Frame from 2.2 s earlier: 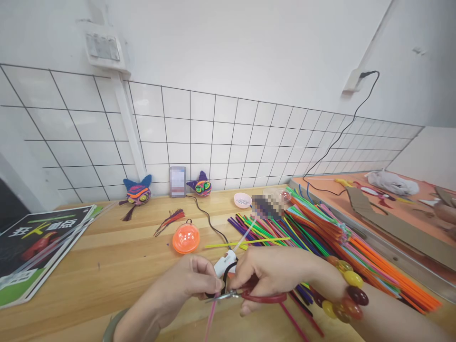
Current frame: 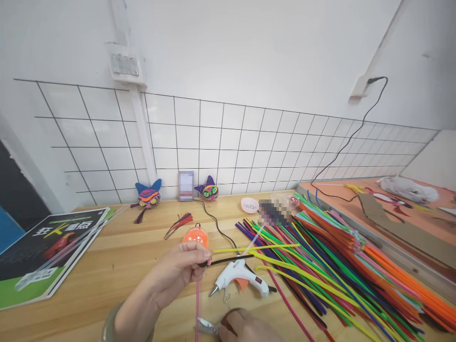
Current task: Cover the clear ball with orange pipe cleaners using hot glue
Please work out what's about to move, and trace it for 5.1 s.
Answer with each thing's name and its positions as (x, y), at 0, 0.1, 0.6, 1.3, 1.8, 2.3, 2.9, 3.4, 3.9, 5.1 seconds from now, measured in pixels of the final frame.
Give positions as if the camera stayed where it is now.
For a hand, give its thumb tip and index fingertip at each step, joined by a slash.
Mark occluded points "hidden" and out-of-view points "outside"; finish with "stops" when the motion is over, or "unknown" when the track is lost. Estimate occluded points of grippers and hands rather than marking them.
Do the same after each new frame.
red-handled scissors: (219, 329) (225, 321) stops
white hot glue gun: (237, 272) (237, 272) (237, 272) (237, 272) (237, 272) (237, 269) (253, 257) (255, 265) (257, 273) (257, 275)
black pipe cleaner: (224, 260) (227, 260) (238, 257) (238, 265) (236, 257) (228, 257) (211, 263) (213, 262) stops
left hand: (215, 254)/(207, 262) (219, 255)/(211, 263) (235, 256)/(233, 270) (241, 259)/(239, 273) (231, 253)/(230, 264) (217, 249)/(210, 265) (211, 241)/(201, 256) (215, 244)/(204, 259) (217, 247)/(210, 260) (216, 247)/(212, 261)
right hand: (221, 340)/(222, 338) (221, 341)/(223, 340) (234, 262)/(232, 281) (238, 260)/(240, 278) (247, 254)/(251, 276) (245, 279)/(255, 289) (251, 278)/(256, 282) (252, 281)/(242, 273) (251, 292)/(242, 277) (252, 292)/(245, 271)

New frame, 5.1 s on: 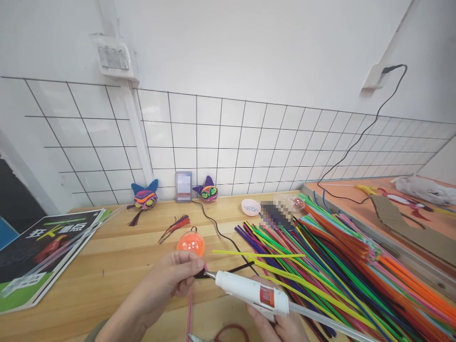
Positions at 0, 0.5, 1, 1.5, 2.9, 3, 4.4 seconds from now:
black pipe cleaner: (208, 276) (209, 274) (208, 275) (211, 274) (210, 275) (210, 275) (218, 277)
right hand: (249, 308)/(242, 283) (250, 310)/(242, 285) (249, 308)/(242, 283) (249, 308)/(242, 284) (250, 304)/(241, 284) (249, 304)/(241, 287) (252, 284)/(261, 304)

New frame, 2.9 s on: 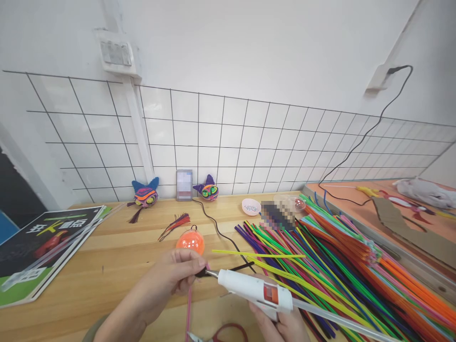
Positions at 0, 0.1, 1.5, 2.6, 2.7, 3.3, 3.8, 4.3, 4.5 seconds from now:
white hot glue gun: (256, 290) (256, 290) (246, 289) (233, 282) stops
black pipe cleaner: (209, 274) (209, 274) (218, 276) (225, 279) (228, 276) stops
left hand: (211, 257)/(205, 274) (211, 257)/(206, 273) (204, 253)/(200, 266) (222, 274)/(213, 292) (222, 274)/(213, 293) (225, 278)/(215, 293) stops
right hand: (249, 303)/(241, 283) (248, 303)/(240, 286) (251, 284)/(260, 303) (238, 299)/(218, 282) (238, 298)/(217, 286) (238, 308)/(219, 294) (239, 309)/(219, 298) stops

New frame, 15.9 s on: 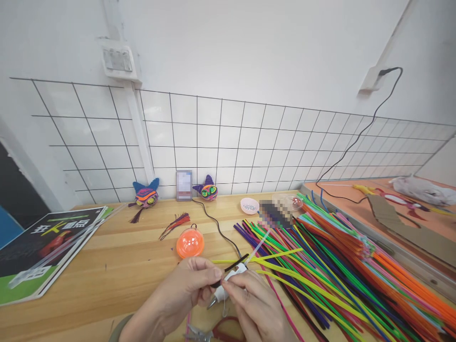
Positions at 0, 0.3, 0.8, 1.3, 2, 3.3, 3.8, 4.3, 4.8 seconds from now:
right hand: (239, 298)/(220, 285) (238, 298)/(220, 286) (238, 300)/(220, 287) (237, 299)/(220, 287) (236, 298)/(218, 284) (234, 294)/(215, 281) (234, 294)/(215, 281) (232, 295)/(214, 287) (233, 290)/(220, 286)

